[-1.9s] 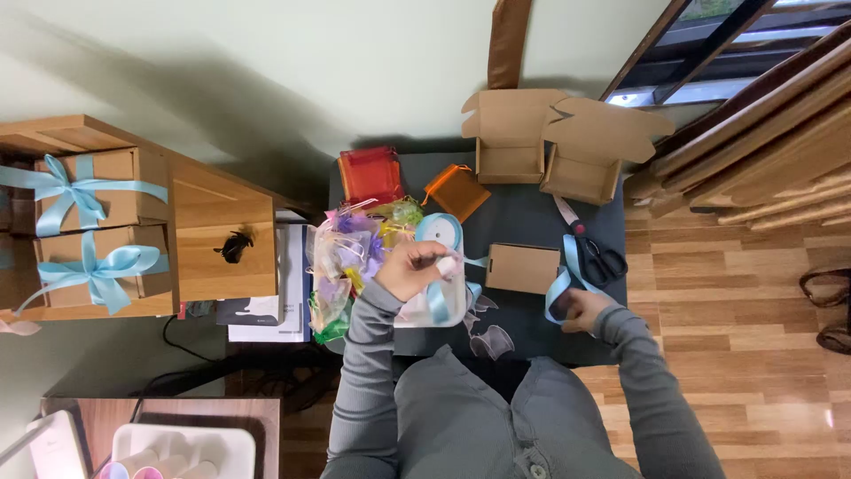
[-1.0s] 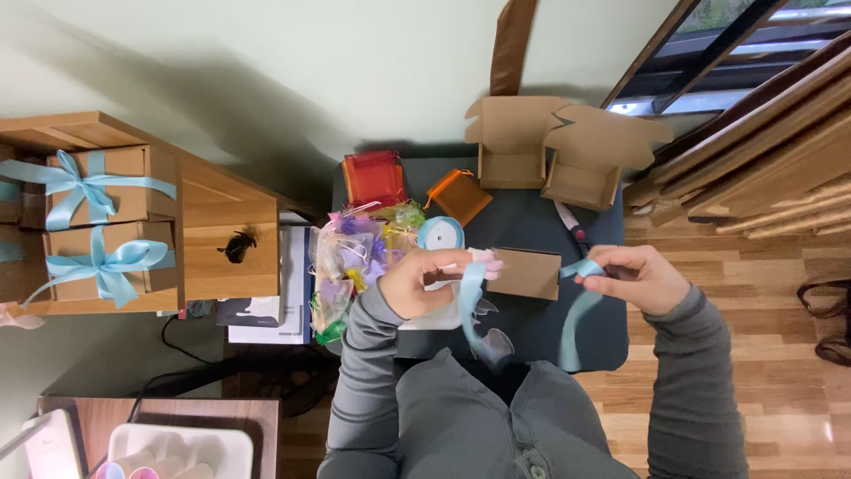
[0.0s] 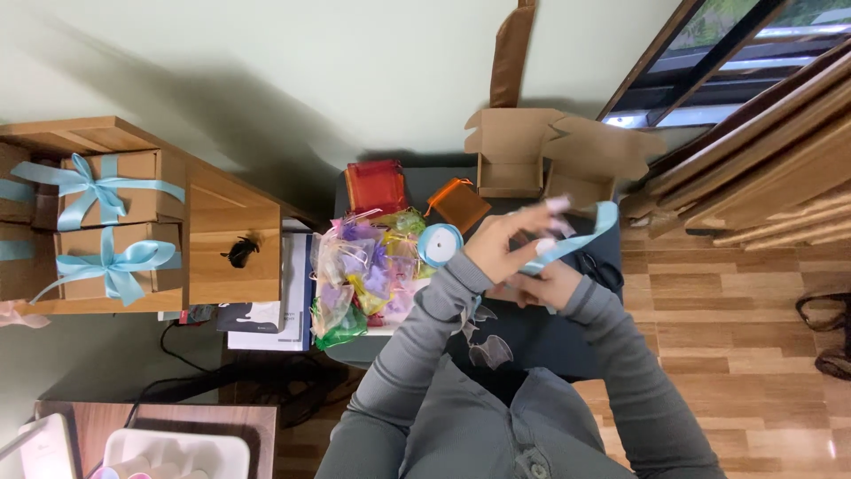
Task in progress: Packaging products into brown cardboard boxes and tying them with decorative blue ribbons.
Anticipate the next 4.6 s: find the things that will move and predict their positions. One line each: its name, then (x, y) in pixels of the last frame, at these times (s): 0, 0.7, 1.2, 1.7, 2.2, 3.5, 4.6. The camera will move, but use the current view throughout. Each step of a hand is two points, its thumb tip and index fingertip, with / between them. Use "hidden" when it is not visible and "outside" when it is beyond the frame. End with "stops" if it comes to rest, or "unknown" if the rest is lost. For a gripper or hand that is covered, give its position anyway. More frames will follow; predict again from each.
length of light blue satin ribbon: (565, 247) (548, 243) (533, 258) (538, 258) (531, 250) (526, 278) (526, 280)
left hand: (550, 246)/(561, 200) (509, 275)/(516, 267) (516, 279)/(520, 268) (524, 269)/(524, 241) (511, 246)/(519, 242) (432, 252)/(423, 234) (482, 269)/(475, 270)
right hand: (511, 283)/(503, 286) (524, 264)/(526, 259) (528, 267)/(529, 261) (529, 269)/(524, 264) (528, 273)/(518, 264) (592, 276)/(612, 271) (561, 287)/(569, 287)

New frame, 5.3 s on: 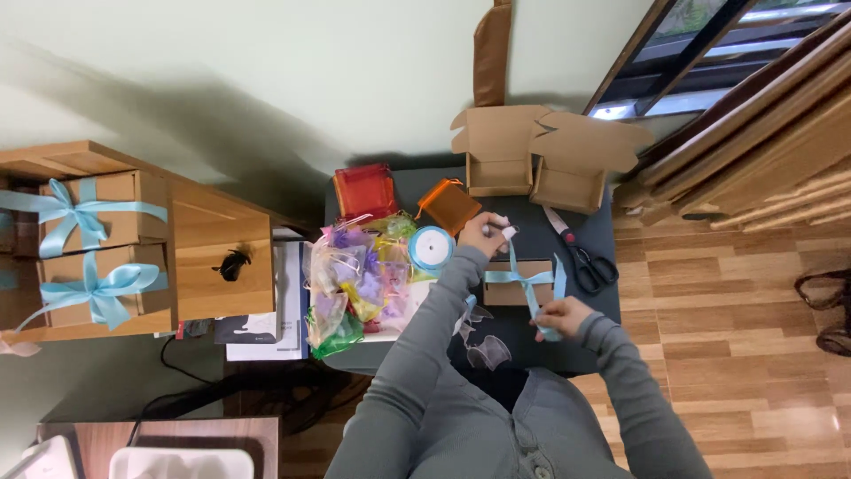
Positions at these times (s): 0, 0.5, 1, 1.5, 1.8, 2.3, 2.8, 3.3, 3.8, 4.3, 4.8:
small closed brown cardboard box: (519, 283) (520, 280) (517, 269) (510, 277) (505, 279) (501, 279) (502, 283) (502, 283) (502, 283) (521, 278) (505, 284)
length of light blue satin ribbon: (524, 279) (523, 276) (515, 280) (508, 281) (498, 281) (499, 280) (519, 256) (509, 242) (511, 272) (523, 265) (512, 266)
left hand: (510, 234)/(506, 225) (517, 254)/(516, 247) (507, 240)/(513, 228) (510, 252)/(511, 244) (508, 270)/(506, 262) (501, 268)/(507, 258) (496, 270)/(524, 253) (535, 265)/(564, 257) (515, 231)/(517, 196) (504, 282)/(504, 255) (506, 275)/(507, 261)
right hand: (538, 319)/(534, 324) (526, 309)/(519, 307) (536, 291)/(532, 286) (544, 281)/(526, 261) (530, 292)/(517, 283) (544, 285)/(528, 279) (529, 270)/(525, 262) (522, 275)/(515, 270) (512, 270)/(505, 271) (509, 263)/(501, 269) (519, 257)/(517, 271)

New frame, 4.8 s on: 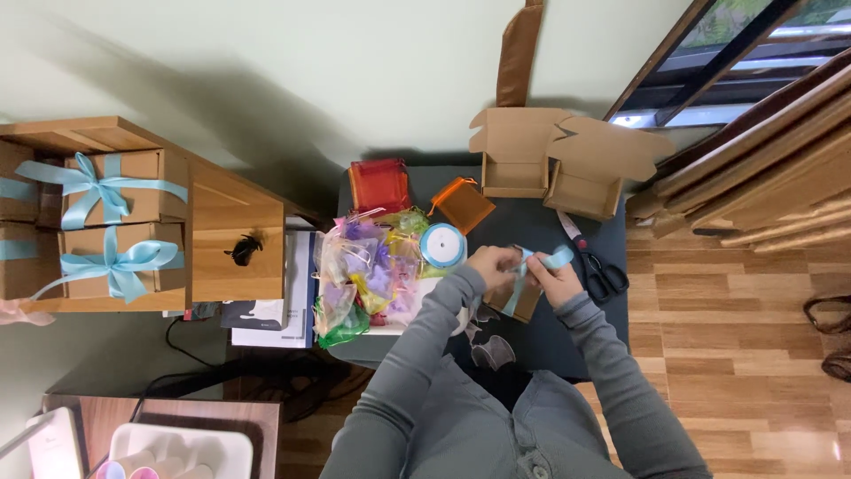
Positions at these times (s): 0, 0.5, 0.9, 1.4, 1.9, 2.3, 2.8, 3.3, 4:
left hand: (517, 276)/(519, 263) (504, 255)/(506, 245) (468, 260)/(473, 247) (468, 266)/(477, 257) (488, 285)/(485, 282) (480, 277)/(480, 273) (477, 273)/(466, 231) (499, 283)/(489, 262) (514, 277)/(516, 272)
right hand: (531, 260)/(528, 273) (541, 254)/(524, 258) (560, 264)/(540, 274) (571, 262)/(567, 283) (570, 249)/(557, 259) (569, 254)/(568, 264) (562, 263)/(608, 240) (541, 288)/(551, 282) (539, 281)/(535, 278)

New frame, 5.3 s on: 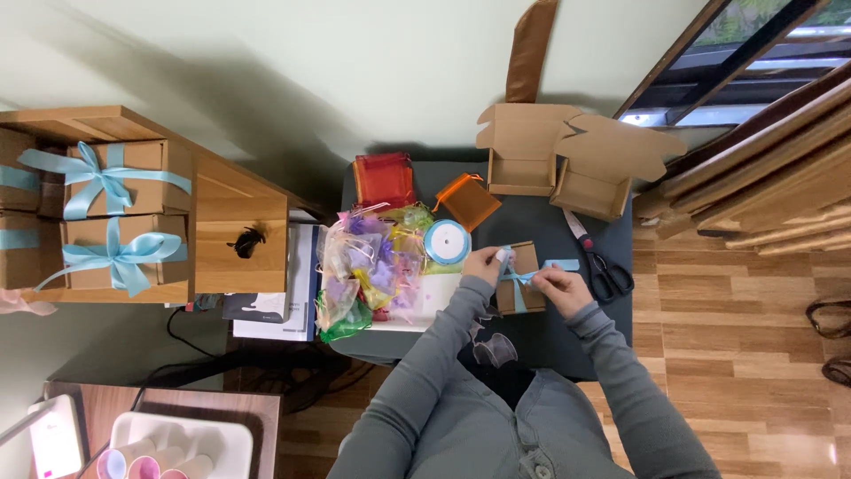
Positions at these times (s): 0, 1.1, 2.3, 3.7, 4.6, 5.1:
left hand: (506, 252)/(511, 252) (516, 274)/(513, 267) (517, 275)/(513, 259) (517, 279)/(515, 271) (514, 274)/(506, 260) (502, 264)/(492, 251)
right hand: (537, 280)/(531, 283) (534, 269)/(539, 266) (526, 278)/(523, 268) (526, 285)/(528, 282) (529, 289)/(529, 287) (536, 296)/(539, 291)

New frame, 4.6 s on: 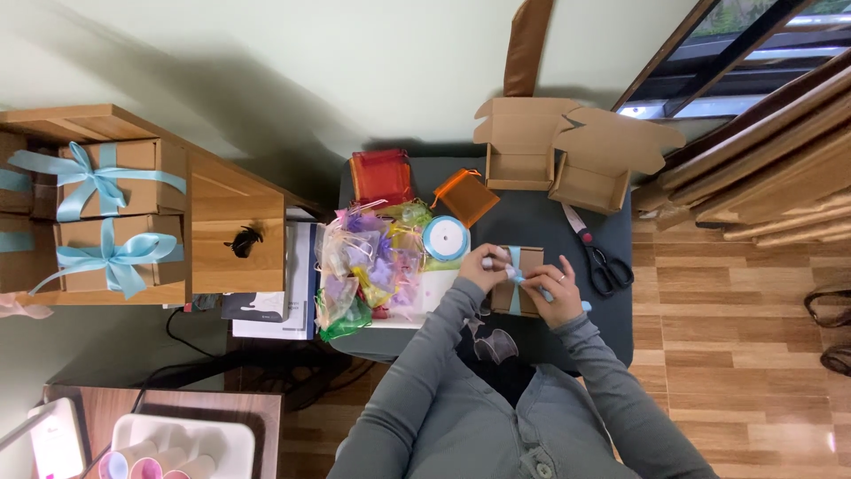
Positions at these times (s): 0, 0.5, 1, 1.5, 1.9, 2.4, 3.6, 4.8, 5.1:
left hand: (512, 271)/(504, 257) (499, 261)/(489, 249) (496, 256)/(486, 245) (495, 256)/(488, 246) (496, 253)/(485, 249) (498, 246)/(488, 244) (506, 263)/(502, 248) (510, 265)/(525, 238) (508, 264)/(511, 249)
right hand: (527, 287)/(527, 284) (534, 293)/(536, 288) (538, 297)/(541, 294) (538, 297)/(541, 296) (539, 296)/(540, 292) (531, 304)/(521, 299) (538, 283)/(539, 279) stops

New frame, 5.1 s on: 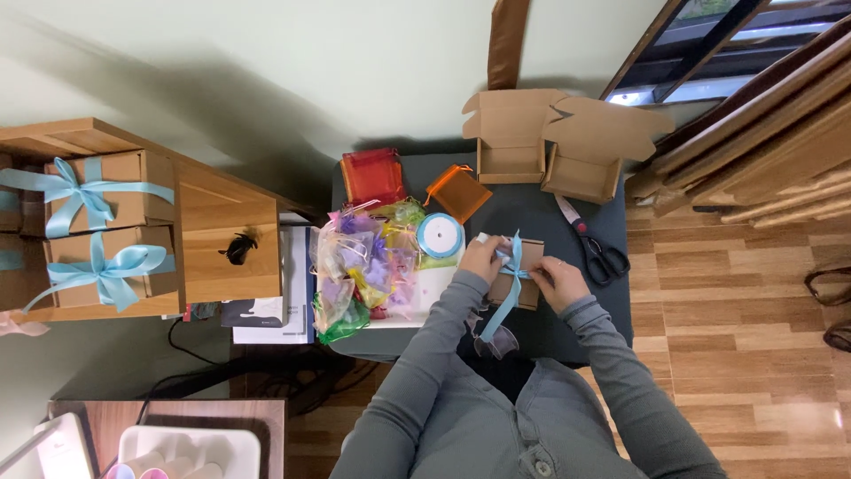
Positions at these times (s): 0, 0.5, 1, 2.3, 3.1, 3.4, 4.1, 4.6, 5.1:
small closed brown cardboard box: (516, 273) (514, 273) (515, 273) (517, 253) (464, 224) (442, 206) (435, 209) (420, 206) (420, 206)
length of light blue satin ribbon: (515, 270) (514, 269) (515, 270) (513, 250) (465, 221) (444, 202) (437, 201) (421, 199) (421, 199)
left hand: (502, 259)/(504, 244) (491, 258)/(496, 251) (486, 261)/(494, 254) (492, 254)/(490, 233) (412, 251)/(384, 220) (409, 251)/(382, 220) (401, 229)/(375, 207) (391, 234)/(345, 209) (439, 259)/(427, 234)
right hand: (531, 274)/(534, 269) (534, 272)/(536, 269) (535, 272)/(537, 269) (545, 241)/(547, 230) (515, 239)/(512, 226) (488, 232)/(483, 215) (471, 243)/(484, 249) (450, 253)/(466, 250) (460, 268)/(461, 255)

